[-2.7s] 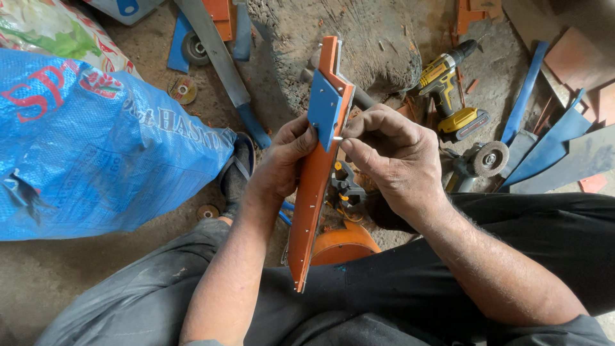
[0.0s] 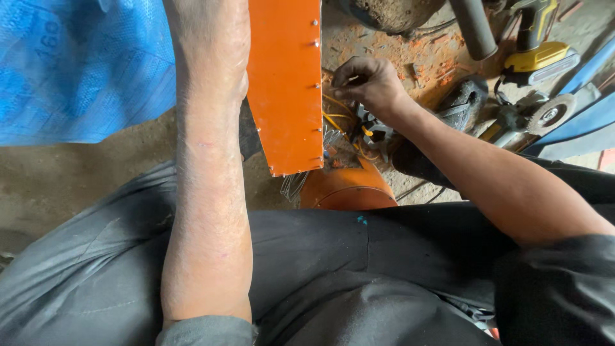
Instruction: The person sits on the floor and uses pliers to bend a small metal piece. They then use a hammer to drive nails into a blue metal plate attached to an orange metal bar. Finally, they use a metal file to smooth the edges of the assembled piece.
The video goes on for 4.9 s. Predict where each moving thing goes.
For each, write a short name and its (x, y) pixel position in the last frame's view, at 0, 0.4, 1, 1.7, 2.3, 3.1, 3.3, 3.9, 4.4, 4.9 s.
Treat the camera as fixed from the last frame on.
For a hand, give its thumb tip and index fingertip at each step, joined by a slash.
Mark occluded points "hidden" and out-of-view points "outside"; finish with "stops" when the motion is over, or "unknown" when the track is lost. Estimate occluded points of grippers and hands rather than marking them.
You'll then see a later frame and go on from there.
orange sheath with blue plate: hidden (339, 57) (413, 58) (417, 122) (426, 118) (448, 78) (455, 85) (482, 75) (513, 161) (495, 172)
small metal pin: hidden (408, 111) (558, 76) (505, 106) (493, 113) (537, 84) (540, 80) (551, 79) hidden hidden
right hand: (336, 92)/(337, 89) (407, 123)/(416, 112) (549, 94)/(574, 68) (511, 115)/(605, 63) (499, 122)/(570, 67) (546, 98)/(564, 75) (539, 91)/(565, 74) (552, 89)/(590, 89) (558, 106)/(573, 102) (573, 107)/(517, 103)

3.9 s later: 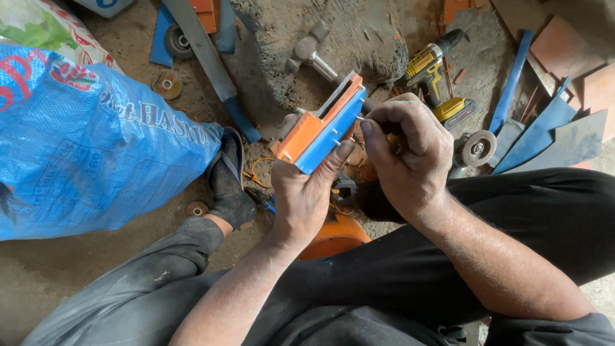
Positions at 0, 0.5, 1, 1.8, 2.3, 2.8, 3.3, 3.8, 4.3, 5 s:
orange sheath with blue plate: (324, 125) (347, 164) (350, 175) (338, 140) (315, 117) (279, 137) (286, 127) (275, 128) (278, 126) (281, 125)
ball-peen hammer: (325, 69) (325, 69) (325, 69) (325, 69) (325, 69) (336, 64) (322, 91) (292, 95) (296, 96) (309, 98)
left hand: (349, 151)/(347, 130) (359, 164)/(340, 116) (357, 161)/(345, 120) (341, 142)/(340, 110) (332, 136)/(328, 119) (266, 96)/(251, 91) (278, 96)/(265, 92) (267, 84)/(252, 82) (271, 85)/(255, 83) (274, 83)/(252, 80)
right hand: (367, 123)/(378, 118) (369, 130)/(374, 126) (374, 129)/(358, 135) (371, 111)/(357, 130) (375, 99)/(350, 127) (358, 100)/(362, 66) (341, 112)/(347, 109) (323, 122)/(332, 118) (320, 123)/(331, 118) (323, 116)/(335, 117)

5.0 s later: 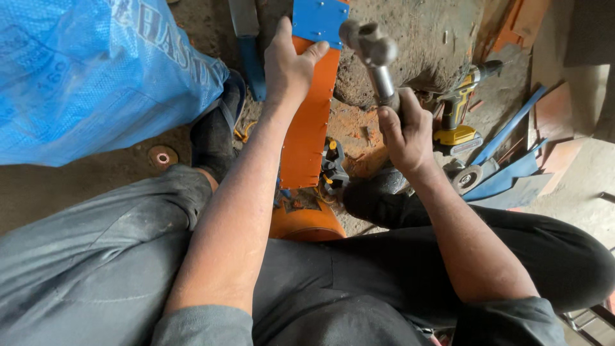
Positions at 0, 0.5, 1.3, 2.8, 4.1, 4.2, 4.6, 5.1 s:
orange sheath with blue plate: (311, 92) (312, 93) (302, 74) outside outside outside outside outside
ball-peen hammer: (382, 83) (379, 87) (482, 41) stops
small metal pin: hidden hidden hidden (472, 37) (440, 54) (438, 59) stops
left hand: (325, 42)/(299, 26) (325, 45)/(305, 35) (320, 47)/(305, 4) (326, 78)/(315, 52) (391, 48)/(361, 0) (392, 49)/outside (393, 53)/outside (402, 73)/(362, 33)
right hand: (379, 106)/(383, 110) (375, 108)/(379, 112) (412, 76)/(433, 64) (472, 48)/(478, 42) (438, 64)/(449, 59) (440, 68)/(451, 63) (440, 72)/(455, 65) (443, 68)/(454, 68)

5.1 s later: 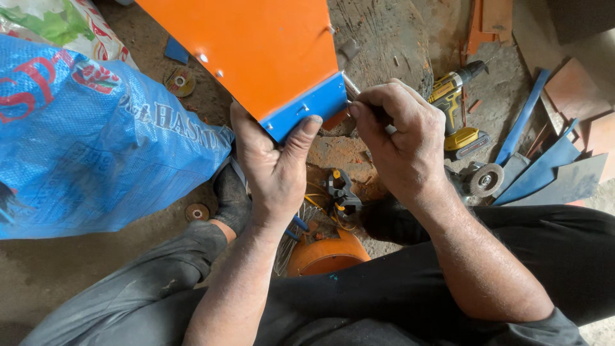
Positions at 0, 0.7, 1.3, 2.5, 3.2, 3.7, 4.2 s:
orange sheath with blue plate: (269, 53) (296, 63) (335, 67) (249, 76) (255, 86) stops
ball-peen hammer: (350, 83) hidden hidden (353, 85) (335, 119) (329, 120) (342, 120)
left hand: (313, 123)/(275, 101) (331, 137)/(308, 129) (332, 135)/(313, 125) (281, 104)/(265, 91) (279, 95)/(270, 85) (282, 94)/(273, 88) (282, 94)/(274, 91)
right hand: (355, 107)/(362, 105) (357, 115)/(365, 111) (356, 110)/(353, 118) (363, 110)/(371, 84) (343, 136)/(346, 114) (344, 135)/(345, 115) (346, 134)/(347, 119)

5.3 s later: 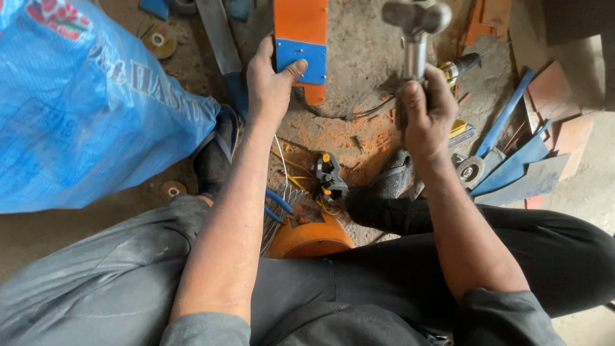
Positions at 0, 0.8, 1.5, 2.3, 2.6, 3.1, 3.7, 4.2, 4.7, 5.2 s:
orange sheath with blue plate: (301, 34) (303, 19) stops
ball-peen hammer: (414, 63) (449, 82) (435, 71) (427, 64) (427, 67) (429, 66) (437, 71) (439, 72) (446, 70) (449, 70)
left hand: (307, 60)/(289, 36) (384, 31)/(391, 29) (395, 29)/(390, 20) (393, 28)/(391, 21) (391, 28)/(390, 19) (390, 29)/(385, 19) (387, 43)/(398, 31) (371, 26)/(387, 5) unknown
right hand: (408, 83)/(406, 73) (444, 93)/(436, 91) (428, 86)/(428, 79) (423, 81)/(424, 74) (424, 79)/(425, 73) (425, 83)/(424, 79) (431, 82)/(427, 82) (433, 80)/(431, 80) (440, 82)/(435, 80) (442, 80)/(436, 81)

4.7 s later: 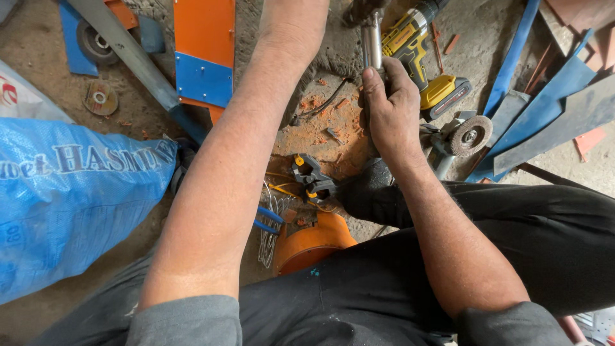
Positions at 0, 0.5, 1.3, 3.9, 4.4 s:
ball-peen hammer: (372, 53) (373, 53) (362, 58) (323, 64) (330, 53)
right hand: (366, 72)/(367, 66) (366, 71)/(367, 68) (355, 78)/(357, 67) (320, 83)/(326, 68) (332, 76)/(335, 66)

